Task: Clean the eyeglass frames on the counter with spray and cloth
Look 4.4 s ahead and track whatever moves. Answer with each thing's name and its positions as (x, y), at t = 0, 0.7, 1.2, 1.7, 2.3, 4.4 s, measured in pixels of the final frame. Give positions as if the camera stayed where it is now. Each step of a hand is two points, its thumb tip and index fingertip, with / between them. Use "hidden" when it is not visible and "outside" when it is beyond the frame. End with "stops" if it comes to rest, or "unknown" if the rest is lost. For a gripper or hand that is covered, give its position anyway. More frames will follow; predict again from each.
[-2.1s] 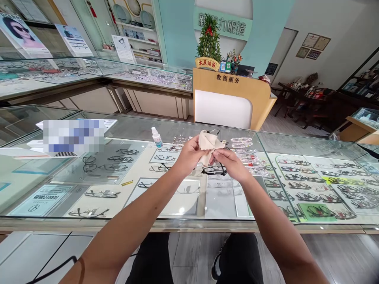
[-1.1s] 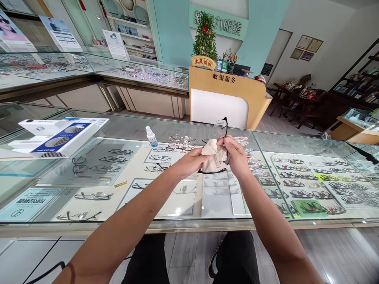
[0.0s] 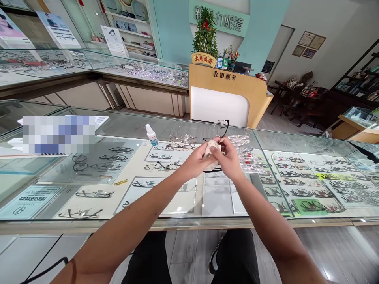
black half-rim eyeglasses: (218, 139) (216, 139) (215, 140) (217, 141) (216, 140) (235, 134)
left hand: (222, 159)/(221, 141) (214, 143)/(215, 149) (218, 148)/(215, 150) (215, 143)/(216, 146) (212, 141)/(211, 150) (212, 141)/(210, 150)
right hand: (211, 148)/(213, 145) (213, 151)/(205, 142) (218, 142)/(207, 146) (215, 143)/(211, 149) (218, 141)/(216, 143) (238, 132)/(237, 135)

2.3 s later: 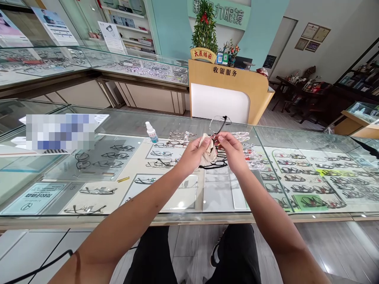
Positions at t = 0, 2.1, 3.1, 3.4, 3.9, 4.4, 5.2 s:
beige cleaning cloth: (208, 151) (211, 152) (219, 190) stops
black half-rim eyeglasses: (216, 136) (235, 130) (226, 139) (221, 145) (219, 142) (208, 131) (229, 72)
left hand: (212, 137)/(211, 146) (212, 137)/(210, 147) (209, 142)/(202, 127) (217, 153)/(212, 126) (213, 147)/(204, 126) (200, 131)/(190, 122) (212, 81)/(188, 59)
right hand: (218, 137)/(216, 140) (238, 128)/(237, 131) (227, 139)/(227, 147) (223, 148)/(225, 155) (229, 135)/(225, 136) (242, 128)/(236, 140) (249, 88)/(268, 69)

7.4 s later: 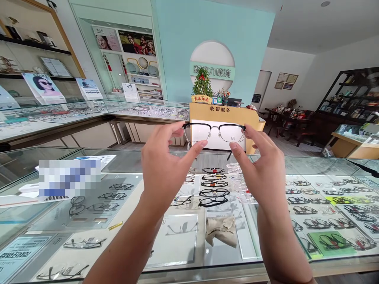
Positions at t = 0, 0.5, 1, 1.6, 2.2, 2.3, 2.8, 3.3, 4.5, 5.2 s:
black half-rim eyeglasses: (216, 133) (216, 133) (213, 135) (213, 132) (215, 132) (215, 132) (213, 131) (213, 129) (210, 172) (209, 172)
left hand: (204, 141)/(187, 125) (203, 142)/(188, 127) (205, 143)/(185, 129) (203, 141)/(185, 124) (202, 140)/(189, 126) (202, 140)/(189, 127) (203, 140)/(186, 123) (203, 140)/(185, 118) (204, 177)/(190, 166) (205, 177)/(192, 165)
right hand: (233, 143)/(239, 126) (232, 143)/(239, 127) (229, 144)/(234, 128) (229, 143)/(236, 127) (232, 142)/(239, 125) (233, 142)/(238, 125) (232, 143)/(235, 125) (232, 142)/(238, 121) (231, 168)/(224, 164) (230, 168)/(222, 172)

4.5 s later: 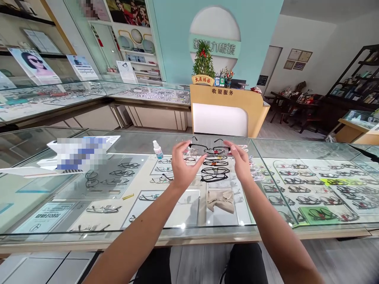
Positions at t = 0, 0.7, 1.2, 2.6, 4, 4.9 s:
black half-rim eyeglasses: (210, 150) (210, 150) (211, 150) (213, 156) (203, 157) (181, 177)
left hand: (205, 155)/(191, 143) (205, 155)/(193, 143) (206, 155)/(194, 143) (210, 162)/(206, 145) (195, 158)/(195, 161) (181, 169)/(182, 168)
right hand: (231, 146)/(224, 143) (230, 146)/(222, 150) (230, 146)/(219, 148) (216, 158)/(215, 161) (219, 154)/(217, 158) (220, 154)/(219, 160)

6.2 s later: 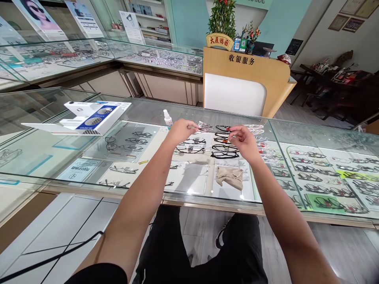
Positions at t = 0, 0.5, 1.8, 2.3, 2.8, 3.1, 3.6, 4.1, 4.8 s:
thin pinkish metal eyeglasses: (202, 128) (226, 130) (228, 131) (227, 129) stops
left hand: (199, 130)/(199, 130) (223, 135)/(219, 133) (227, 139)/(222, 138) (222, 135)/(218, 135) (219, 133)/(215, 134) (218, 132)/(214, 133) (222, 132)/(218, 134) (225, 137)/(219, 139) (223, 134)/(220, 137)
right hand: (228, 138)/(231, 131) (226, 137)/(232, 132) (226, 140)/(237, 137) (230, 140)/(238, 137) (236, 137)/(244, 134) (239, 133)/(248, 132) (226, 140)/(232, 140) (234, 135)/(236, 136) (228, 135)/(230, 138)

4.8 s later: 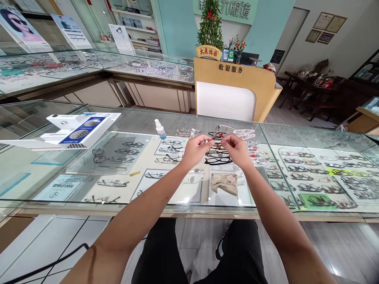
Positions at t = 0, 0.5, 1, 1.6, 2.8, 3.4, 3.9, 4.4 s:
thin pinkish metal eyeglasses: (217, 133) (204, 126) (195, 123) (213, 134) (230, 131) (230, 130) (228, 126) (225, 129)
small white spray bottle: (160, 129) (160, 129) (160, 129) (160, 129) hidden (166, 119) (198, 133) (198, 138)
left hand: (215, 141)/(212, 144) (208, 134)/(205, 136) (202, 130)/(197, 133) (215, 139)/(211, 140) unknown
right hand: (220, 141)/(223, 144) (226, 137)/(228, 140) (230, 134)/(230, 138) (214, 145)/(214, 137) (228, 136)/(221, 138) (229, 136)/(222, 138) (228, 134)/(221, 134) (222, 137)/(215, 138)

